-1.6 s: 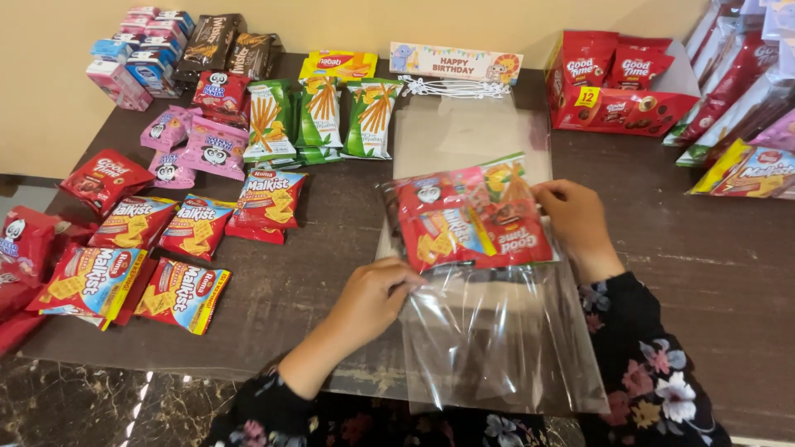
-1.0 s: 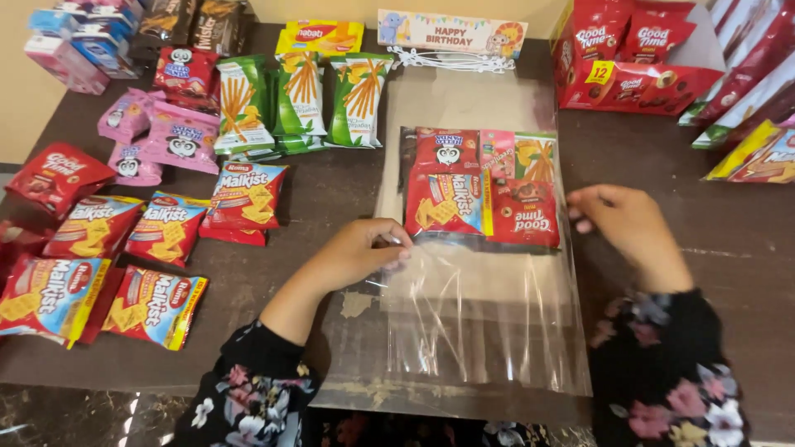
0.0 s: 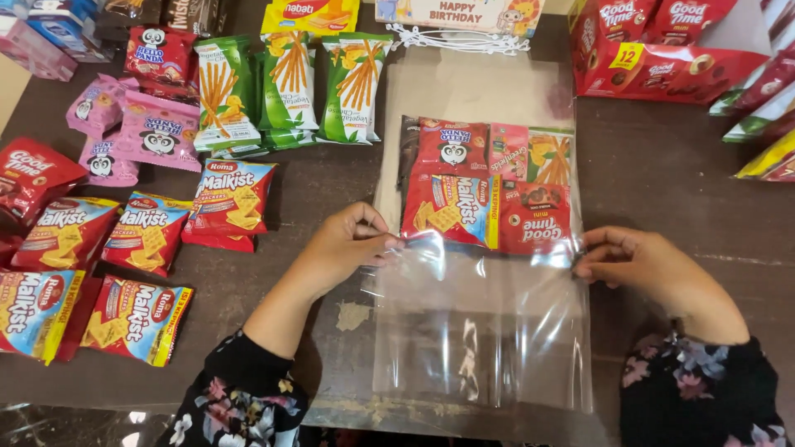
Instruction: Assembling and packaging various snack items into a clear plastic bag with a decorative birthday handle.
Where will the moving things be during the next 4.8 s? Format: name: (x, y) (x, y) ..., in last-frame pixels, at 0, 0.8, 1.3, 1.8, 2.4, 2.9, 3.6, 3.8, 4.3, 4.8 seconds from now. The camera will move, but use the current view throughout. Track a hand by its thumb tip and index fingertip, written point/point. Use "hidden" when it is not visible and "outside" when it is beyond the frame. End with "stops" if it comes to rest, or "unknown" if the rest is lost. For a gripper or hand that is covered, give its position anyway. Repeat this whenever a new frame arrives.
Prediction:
left hand: (395, 239)/(383, 237) (388, 235)/(374, 229) (390, 241)/(376, 226) (377, 231)/(358, 226) (380, 229)/(364, 224) (364, 238)/(376, 210) (392, 254)/(402, 247) (388, 237)/(401, 230) (400, 241)/(401, 235) (395, 257)/(396, 242)
right hand: (583, 269)/(573, 248) (592, 268)/(584, 236) (589, 275)/(586, 242) (585, 268)/(602, 251) (582, 268)/(596, 250) (594, 265)/(587, 260) (578, 277)/(572, 266) (588, 256)/(582, 254) (588, 248)/(583, 251) (574, 269)/(580, 252)

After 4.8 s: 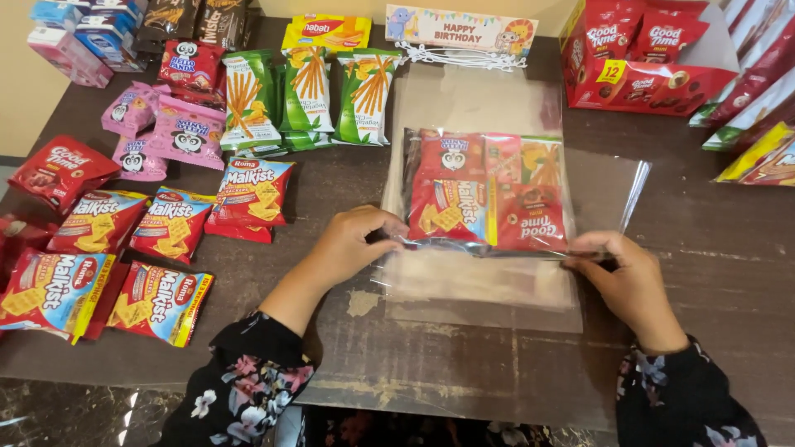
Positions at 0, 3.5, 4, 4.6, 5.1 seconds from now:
clear plastic bag filled with snacks: (489, 195) (484, 212) stops
Happy Birthday header card: (461, 30) (452, 16) outside (706, 68) outside
white plastic handle: hidden (477, 8) outside (729, 94) (792, 168)
right hand: (570, 264)/(574, 247) (483, 15)/(487, 14) outside (679, 138)/(664, 133) (700, 205)/(692, 202)

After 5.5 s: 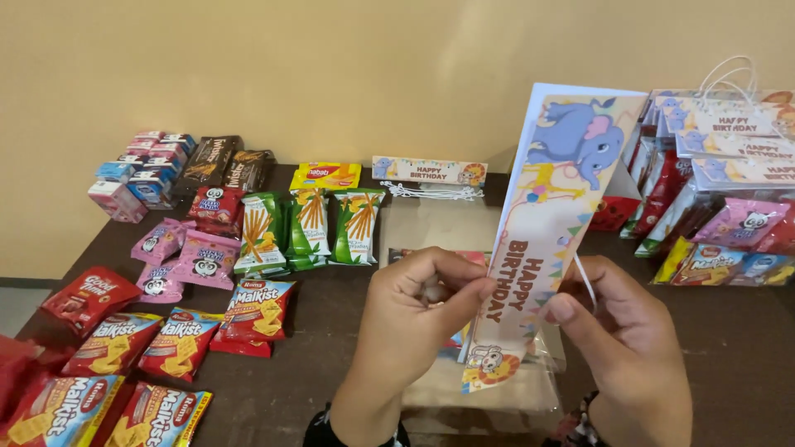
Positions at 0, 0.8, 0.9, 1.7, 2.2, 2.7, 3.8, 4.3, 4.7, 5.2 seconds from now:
Happy Birthday header card: (539, 248) (536, 269) (527, 280) (526, 300) (512, 300) (520, 301) (516, 300) (511, 318) (517, 301) (513, 324)
white plastic handle: (585, 281) (587, 279) (578, 286) (596, 282) (559, 292) (573, 285) (582, 257) (583, 284) (564, 281) (585, 278)
left hand: (489, 287)/(481, 282) (494, 291)/(483, 284) (497, 294)/(487, 277) (505, 299)/(489, 306) (498, 291)/(485, 300) (508, 294)/(495, 305) (503, 294)/(489, 309) (500, 297)/(497, 279) (507, 302)/(497, 301) (512, 301)/(504, 303)
right hand: (555, 301)/(551, 281) (529, 292)/(540, 302) (520, 296)/(538, 311) (538, 298)/(543, 297) (526, 305)/(521, 278) (548, 291)/(546, 273) (529, 300)/(537, 271) (526, 296)/(526, 292) (533, 312)/(537, 271) (536, 302)/(540, 286)

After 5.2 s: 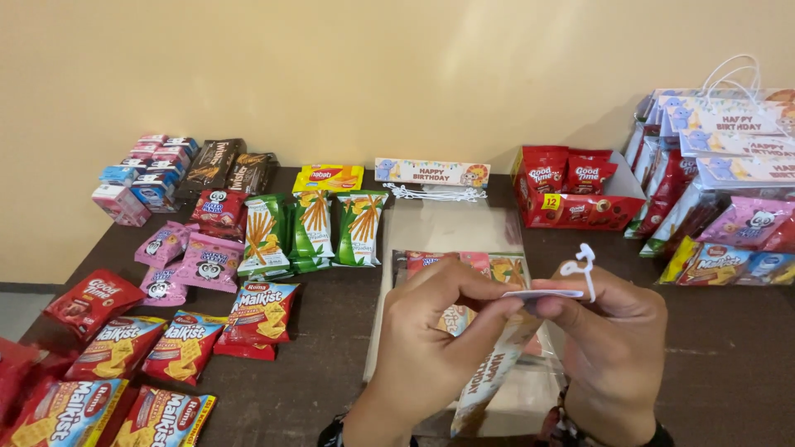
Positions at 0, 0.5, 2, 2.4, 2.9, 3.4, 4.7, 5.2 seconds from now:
Happy Birthday header card: (515, 323) (520, 308) (520, 318) (512, 307) (528, 309) (527, 296) (557, 232) (590, 224)
white plastic handle: (588, 276) (575, 288) (598, 277) (542, 288) (597, 285) (566, 290) (561, 284) (593, 275)
left hand: (515, 299)/(507, 301) (524, 310)/(514, 309) (513, 313)/(497, 305) (495, 292)/(481, 295) (512, 307)/(502, 302) (507, 295)/(494, 298) (510, 296)/(487, 308) (524, 313)/(507, 299)
right hand: (539, 301)/(543, 285) (539, 313)/(542, 295) (568, 290)/(572, 286) (531, 293)/(538, 286) (564, 291)/(575, 292) (541, 292)/(550, 300) (543, 291)/(542, 282) (558, 291)/(563, 290)

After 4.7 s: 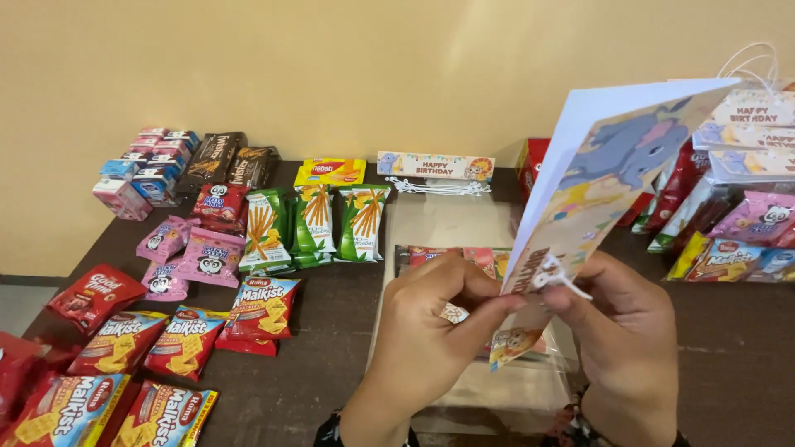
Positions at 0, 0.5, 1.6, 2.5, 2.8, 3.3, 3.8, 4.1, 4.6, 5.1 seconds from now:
Happy Birthday header card: (565, 230) (600, 221) (632, 190) (612, 184) (564, 151) (584, 153) (543, 126) (481, 112) (364, 197) (382, 249)
white plastic handle: (569, 283) (602, 274) (606, 275) (592, 274) (564, 272) (578, 269) (571, 263) (548, 263) (521, 297) (531, 298)
left hand: (516, 297)/(492, 308) (530, 314)/(512, 299) (532, 311)/(517, 316) (532, 302)/(508, 313) (522, 291)/(493, 308) (532, 297)/(496, 318) (537, 311)/(487, 314) (518, 291)/(485, 303) (385, 238)/(350, 193) (372, 230)/(366, 217)
right hand: (550, 290)/(548, 281) (565, 290)/(570, 289) (564, 283)/(565, 288) (561, 282)/(562, 280) (543, 279)/(542, 280) (554, 279)/(556, 282) (549, 273)/(550, 273) (538, 273)/(527, 286) (518, 304)/(538, 323) (558, 296)/(533, 287)

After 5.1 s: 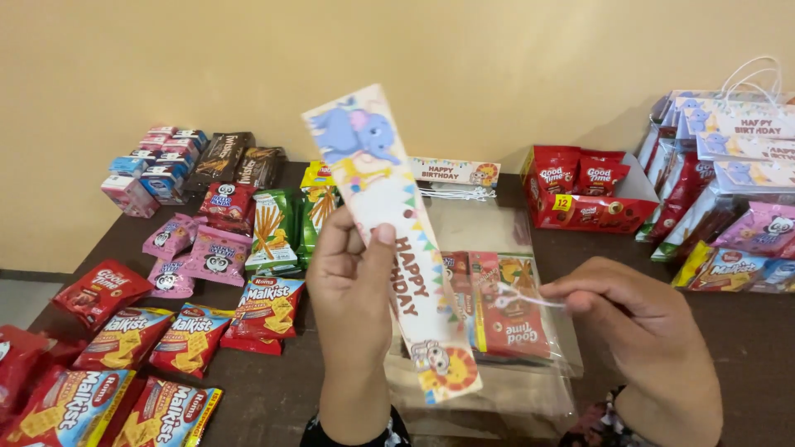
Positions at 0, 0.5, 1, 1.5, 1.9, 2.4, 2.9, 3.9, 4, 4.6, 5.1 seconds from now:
Happy Birthday header card: (395, 248) (456, 279) (498, 277) (512, 282) (521, 270) (535, 271) (528, 271) (532, 268) (531, 263) (526, 276) (507, 278)
white plastic handle: (540, 300) (571, 297) (590, 277) (578, 281) (594, 288) (574, 294) (557, 292) (582, 300) (582, 304) (578, 310) (581, 297)
left hand: (387, 230)/(380, 216) (456, 250)/(458, 229) (492, 271)/(494, 253) (504, 277)/(507, 258) (511, 281)/(511, 265) (515, 286)/(523, 275) (510, 285)/(516, 272) (525, 286)/(526, 272) (522, 281)/(523, 268) (519, 290)/(518, 273) (518, 284)/(508, 271)
right hand: (568, 299)/(543, 289) (593, 290)/(586, 279) (614, 272)/(613, 265) (599, 281)/(592, 270) (572, 292)/(572, 270) (557, 294)/(564, 286) (559, 290)/(555, 284) (548, 281)/(558, 276) (547, 281)/(556, 276) (542, 288)/(556, 284) (551, 282)/(551, 282)

